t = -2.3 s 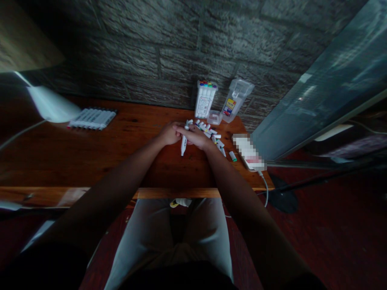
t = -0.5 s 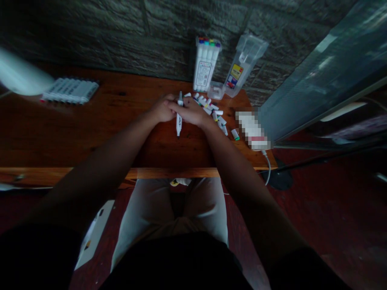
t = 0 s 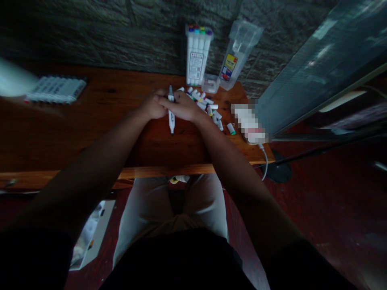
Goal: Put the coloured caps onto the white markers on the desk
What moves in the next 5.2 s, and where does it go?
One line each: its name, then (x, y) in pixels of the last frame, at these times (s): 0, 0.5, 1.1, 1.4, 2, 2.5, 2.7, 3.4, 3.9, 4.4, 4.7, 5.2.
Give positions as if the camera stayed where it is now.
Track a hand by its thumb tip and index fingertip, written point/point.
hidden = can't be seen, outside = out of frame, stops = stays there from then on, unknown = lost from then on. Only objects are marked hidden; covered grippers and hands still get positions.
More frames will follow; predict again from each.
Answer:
white uncapped marker: (171, 111) (172, 112) (173, 115) (173, 114) (174, 113) (177, 103) (178, 104) (182, 85) (178, 102) (179, 104) (164, 85) (154, 78)
right hand: (153, 97)/(165, 110) (154, 98)/(166, 109) (157, 100)/(164, 111) (157, 99)/(165, 111) (158, 96)/(169, 109) (171, 70)/(174, 98) (173, 69)/(177, 96) (170, 67)/(173, 89) (173, 71)/(175, 93) (175, 68)/(174, 92) (168, 72)/(169, 95) unknown

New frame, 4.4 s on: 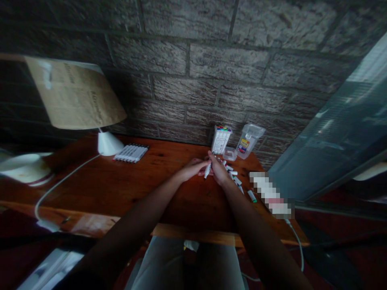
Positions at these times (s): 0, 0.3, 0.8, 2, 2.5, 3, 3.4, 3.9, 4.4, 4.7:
white uncapped marker: (208, 169) (200, 157) (194, 152) stops
left hand: (211, 161)/(209, 169) (203, 153)/(202, 161) (196, 145)/(198, 153) (198, 146)/(200, 157) stops

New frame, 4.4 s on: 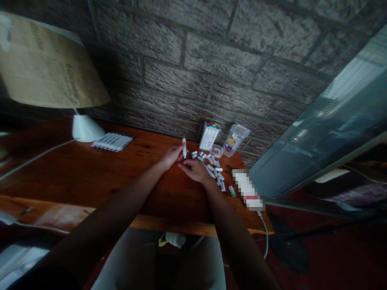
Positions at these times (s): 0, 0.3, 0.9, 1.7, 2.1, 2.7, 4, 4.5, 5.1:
white uncapped marker: (184, 147) (184, 147) (184, 147) (185, 148) (186, 148) (188, 152) (189, 154) stops
left hand: (187, 142)/(187, 153) (187, 142)/(187, 153) (187, 142)/(188, 154) (188, 143)/(189, 154) (190, 144)/(188, 155) (191, 147)/(189, 157) (194, 148)/(190, 158) stops

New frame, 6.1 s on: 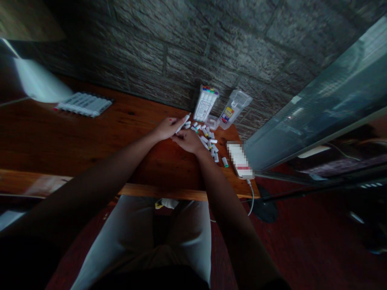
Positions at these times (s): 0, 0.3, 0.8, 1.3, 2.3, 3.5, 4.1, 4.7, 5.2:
white uncapped marker: (182, 124) (183, 124) (183, 123) (183, 123) (184, 122) (183, 123) (183, 124) (176, 110) (182, 118)
right hand: (172, 137)/(174, 142) (172, 138)/(174, 143) (172, 138)/(175, 143) (171, 137)/(175, 143) (172, 138)/(175, 144) (173, 138)/(175, 144) (174, 139)/(174, 144) (178, 125)/(177, 130) (174, 124)/(177, 133)

